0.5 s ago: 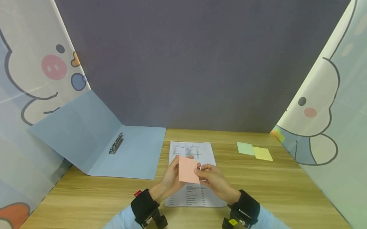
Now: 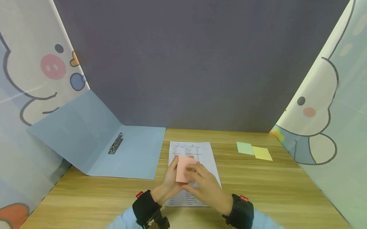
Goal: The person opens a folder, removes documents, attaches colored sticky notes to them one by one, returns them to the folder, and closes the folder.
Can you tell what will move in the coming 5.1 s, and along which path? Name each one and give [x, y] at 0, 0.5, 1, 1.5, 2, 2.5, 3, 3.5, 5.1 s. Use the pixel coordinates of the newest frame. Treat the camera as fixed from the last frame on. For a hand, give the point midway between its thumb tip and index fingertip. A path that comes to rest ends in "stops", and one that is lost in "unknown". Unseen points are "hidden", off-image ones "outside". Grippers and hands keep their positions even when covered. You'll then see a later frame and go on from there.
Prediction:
pink sticky note pad: [184, 169] [183, 169] [184, 170] [185, 173] [186, 174] [187, 175] [191, 175] [194, 177] [228, 169]
single pink sticky note: hidden hidden [186, 166] [186, 165] [187, 166] [188, 165] [192, 165] [196, 166] [231, 158]
left hand: [186, 158] [185, 158] [187, 159] [186, 159] [185, 160] [185, 161] [192, 166] [193, 169] [231, 165]
right hand: [184, 183] [184, 181] [186, 177] [189, 172] [192, 170] [193, 169] [196, 169] [201, 170] [235, 164]

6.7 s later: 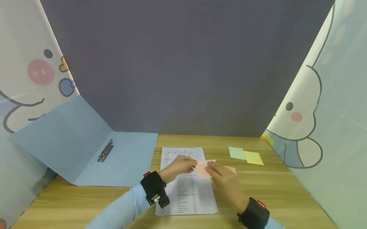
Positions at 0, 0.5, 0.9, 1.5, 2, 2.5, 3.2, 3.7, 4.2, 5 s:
single pink sticky note: [204, 169] [196, 172] [189, 174] [183, 172] stops
left hand: [198, 167] [187, 167] [179, 168] [175, 167] [171, 170] stops
right hand: [209, 172] [202, 169] [197, 168] [192, 167] stops

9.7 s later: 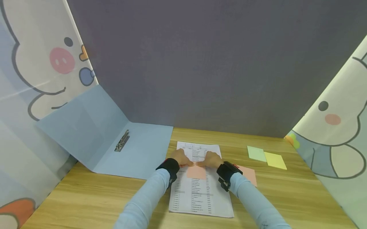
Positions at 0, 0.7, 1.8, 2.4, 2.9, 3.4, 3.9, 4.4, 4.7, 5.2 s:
printed paper sheet: [200, 178] [200, 178] [200, 178] [200, 178] [200, 178] [198, 175] [198, 172] stops
left hand: [189, 165] [187, 167] [187, 172] [188, 174] [197, 204] [199, 210] [200, 203] [202, 206] [202, 202] [199, 200]
right hand: [201, 165] [202, 169] [203, 172] [208, 166] [230, 179] [222, 196] [222, 203] [219, 201] [221, 199] [222, 202]

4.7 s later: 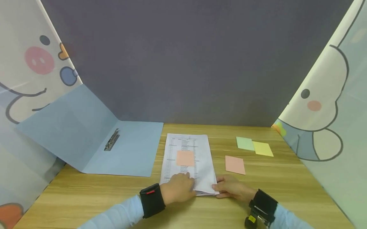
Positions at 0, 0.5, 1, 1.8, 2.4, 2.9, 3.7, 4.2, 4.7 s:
printed paper sheet: [188, 163] [188, 163] [186, 155] [142, 135] [135, 143] stops
stack of printed sheets: [205, 193] [203, 190] [194, 181] [188, 165] stops
left hand: [193, 194] [190, 192] [179, 173] [116, 144] [104, 157] [124, 154] [171, 190] [171, 190] [176, 188]
right hand: [212, 189] [213, 192] [212, 192] [212, 192] [211, 192] [210, 192] [211, 192] [224, 181] [250, 145]

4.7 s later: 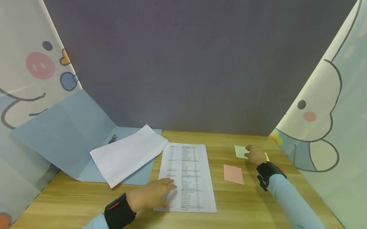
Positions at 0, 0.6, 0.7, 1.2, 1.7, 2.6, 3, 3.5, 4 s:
green sticky note pad: [241, 152] [241, 152] [240, 152] [241, 152] [238, 148] [210, 160] [193, 176] [188, 179] [187, 180]
left hand: [172, 203] [173, 204] [174, 205] [174, 206] [172, 207] [179, 178] [187, 165] stops
right hand: [247, 155] [245, 153] [246, 154] [245, 152] [247, 146] [218, 154] [198, 168] [192, 171] [190, 171]

